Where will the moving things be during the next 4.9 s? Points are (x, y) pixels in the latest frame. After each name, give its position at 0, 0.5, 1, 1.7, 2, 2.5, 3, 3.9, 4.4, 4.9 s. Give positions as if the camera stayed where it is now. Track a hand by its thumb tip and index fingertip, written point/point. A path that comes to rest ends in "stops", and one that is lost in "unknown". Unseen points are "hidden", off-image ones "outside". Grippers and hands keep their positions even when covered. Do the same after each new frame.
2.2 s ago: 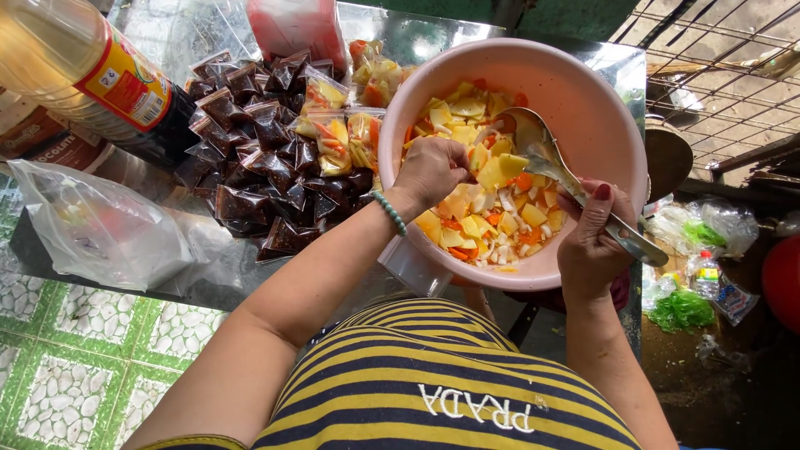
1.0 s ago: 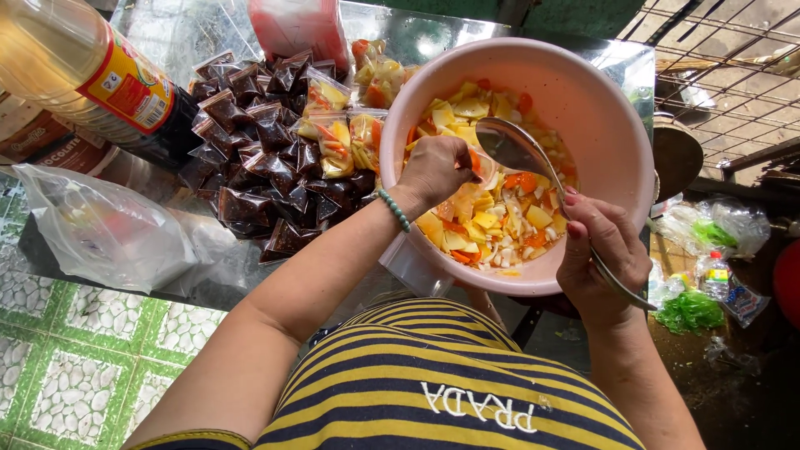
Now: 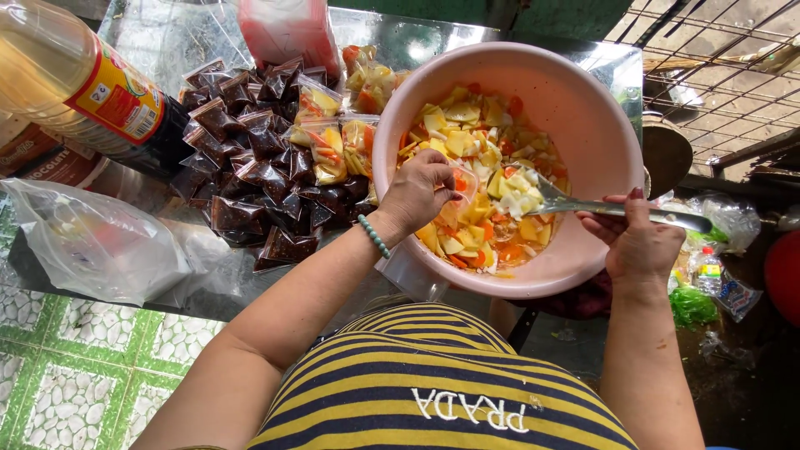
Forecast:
large metal spoon: (594, 207) (557, 192) (535, 192) (574, 231) (528, 208) stops
small clear zip bag: (458, 193) (473, 183) (468, 185) (464, 195) (466, 200) (454, 195) (459, 198) (457, 202) (455, 202) (451, 205)
left hand: (455, 193)/(449, 187) (471, 190)/(463, 182) (456, 184)/(453, 182) (456, 201)/(451, 197) (461, 206)/(452, 199) (451, 199)/(443, 193) stops
right hand: (637, 187)/(615, 200) (587, 204)/(579, 196) (558, 208)/(557, 201) (645, 223)/(687, 225) (520, 201)/(528, 183) (498, 178)/(493, 162) (500, 222)/(497, 213) (472, 195)/(462, 174) (508, 196)/(502, 183) (484, 235)/(481, 217)

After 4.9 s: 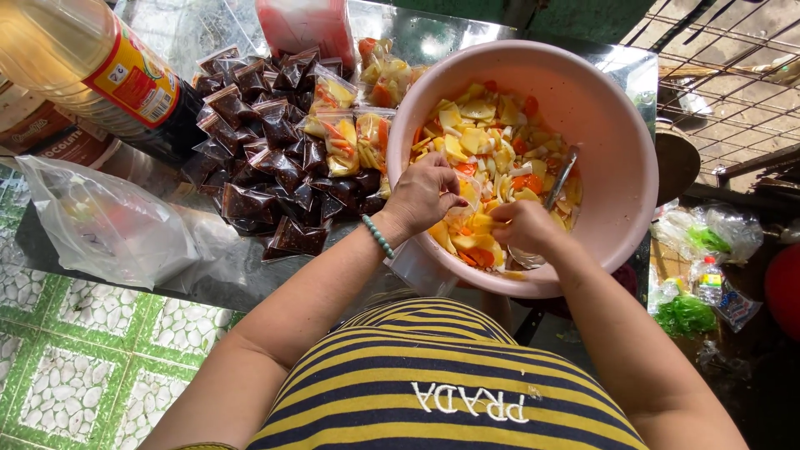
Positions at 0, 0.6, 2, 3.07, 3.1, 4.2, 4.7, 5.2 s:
small clear zip bag: (464, 202) (474, 205) (470, 221) (464, 219) (465, 219) (480, 213) (486, 199) (480, 199)
left hand: (463, 202)/(453, 194) (468, 197)/(468, 193) (475, 211)/(471, 208) (476, 202)/(475, 196) (477, 202)/(475, 196) (482, 181)/(481, 183) (471, 156)/(469, 163) (456, 172)/(449, 173)
right hand: (494, 233)/(491, 215) (485, 196)/(491, 172) (460, 209)/(467, 200) (495, 220)/(514, 189) (496, 219)/(514, 190) (486, 187)/(502, 171) (516, 191)/(529, 175) (509, 173)/(526, 152)

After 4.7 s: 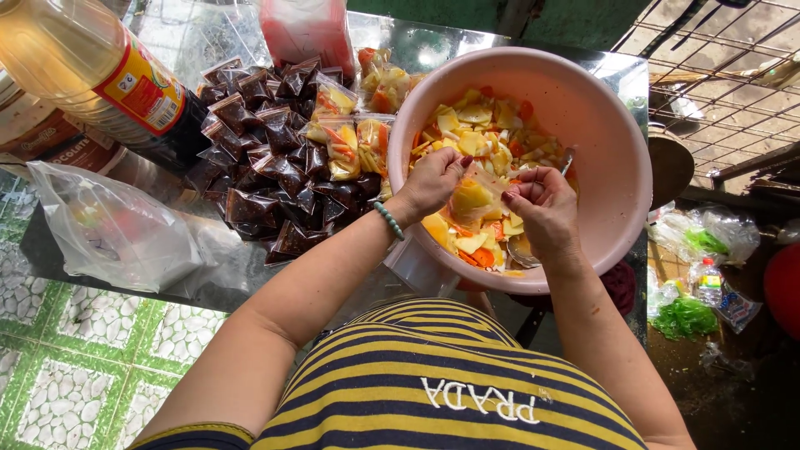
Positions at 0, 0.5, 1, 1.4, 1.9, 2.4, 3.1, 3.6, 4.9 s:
small clear zip bag: (475, 196) (468, 194) (349, 148) (377, 155) stops
small clear zip bag: hidden hidden hidden hidden (402, 219) (479, 185) (475, 177) (484, 192) (447, 188)
left hand: (463, 159)/(461, 166) (447, 173)/(441, 175) (323, 132)/(317, 148) (423, 251)/(403, 232) (403, 186)/(402, 187) (483, 166)/(488, 167) (477, 181)/(481, 186) (481, 193)/(473, 202) (451, 196)/(441, 193)
right hand: (507, 193)/(520, 177) (499, 174)/(515, 154) (505, 176)/(515, 169) (553, 158)/(555, 158) (456, 203)/(459, 178) (496, 189)/(495, 172) (492, 192)/(487, 183) (496, 186)/(499, 174) (473, 157)/(474, 142)

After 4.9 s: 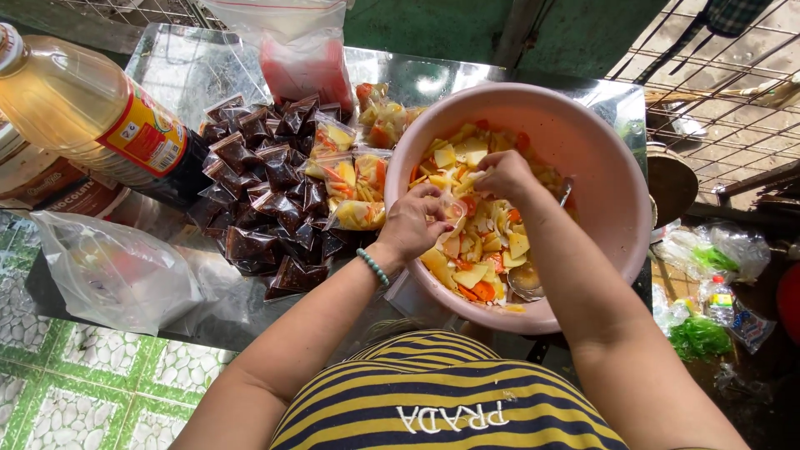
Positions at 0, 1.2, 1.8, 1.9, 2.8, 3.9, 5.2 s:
small clear zip bag: (448, 219) (455, 216) (458, 209) (456, 197) (460, 209) (451, 193) (451, 223)
left hand: (451, 227)/(442, 224) (471, 204)/(461, 194) (466, 200)/(457, 193) (458, 200)/(447, 194) (458, 206)/(456, 200) (445, 190)/(439, 188) (444, 208)/(451, 201)
right hand: (474, 185)/(474, 170) (471, 168)/(467, 151) (471, 176)/(478, 171) (471, 171)/(482, 166) (509, 186)/(507, 173) (485, 191)/(484, 174) (463, 200)/(455, 194)

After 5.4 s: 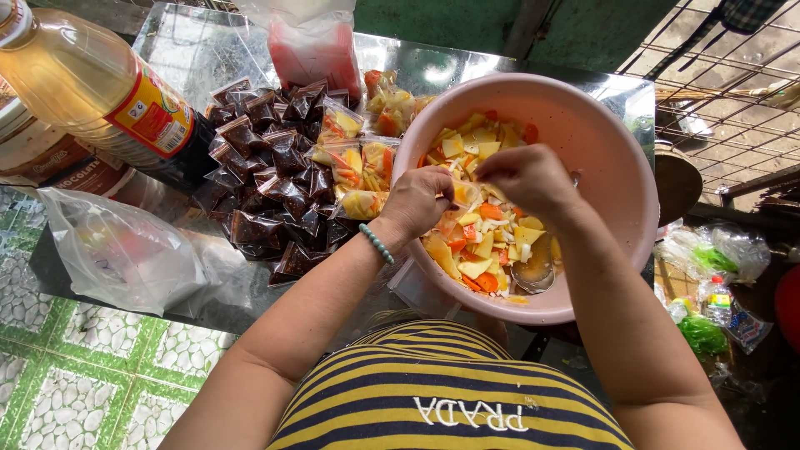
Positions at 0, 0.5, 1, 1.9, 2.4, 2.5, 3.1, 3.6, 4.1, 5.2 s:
large metal spoon: (546, 238) (547, 233) (590, 201) (644, 172) (592, 202) (592, 202) (599, 264) (602, 217) stops
small clear zip bag: (459, 206) (462, 217) (464, 217) (484, 207) (483, 209) (482, 212) (472, 224) (461, 238) (456, 226) (465, 229)
left hand: (452, 203)/(449, 199) (465, 219)/(457, 208) (466, 216)/(460, 208) (485, 206)/(480, 200) (491, 206)/(489, 198) (486, 204)/(485, 198) (476, 220)/(469, 221) (463, 235)/(460, 228) (448, 227)/(455, 219) (460, 210)/(459, 210)
right hand: (495, 179)/(482, 171) (547, 201)/(558, 203) (595, 183)/(593, 185) (690, 159)/(663, 166) (613, 201)/(614, 197) (610, 198)/(611, 195) (679, 266)/(687, 271) (494, 248)/(470, 218) (469, 255)/(467, 240) (482, 239)/(472, 219)

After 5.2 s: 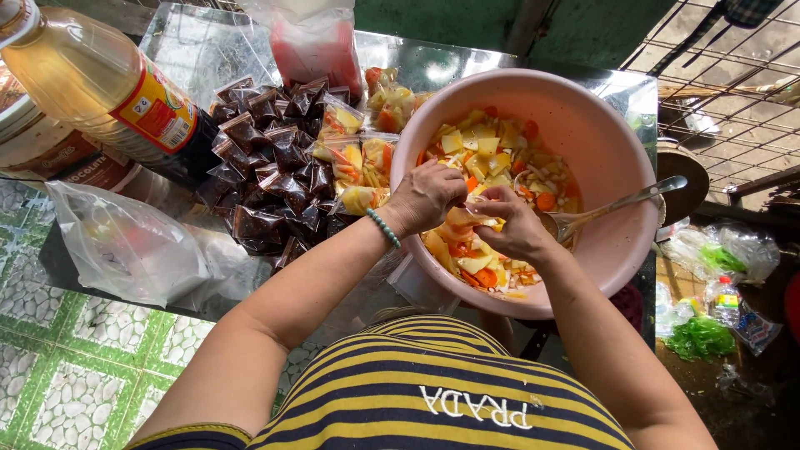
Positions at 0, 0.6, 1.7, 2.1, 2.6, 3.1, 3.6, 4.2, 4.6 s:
small clear zip bag: (465, 220) (471, 228) (470, 231) (466, 229) (466, 225) (347, 165) (375, 167) stops
small clear zip bag: hidden hidden hidden hidden hidden hidden hidden (390, 247) (439, 234)
left hand: (459, 200)/(458, 200) (470, 216)/(470, 213) (470, 215)/(471, 186) (468, 206)/(455, 185) (449, 190)/(446, 178) (321, 146)/(310, 144) (404, 261)/(400, 253) (383, 204)/(389, 206) (441, 194)/(448, 194)
right hand: (481, 229)/(471, 209) (490, 226)/(492, 218) (483, 221)/(487, 201) (474, 216)/(483, 198) (494, 222)/(508, 211) (512, 211)/(523, 203) (487, 222)/(495, 214) (408, 227)/(402, 201) (453, 207)/(453, 190)

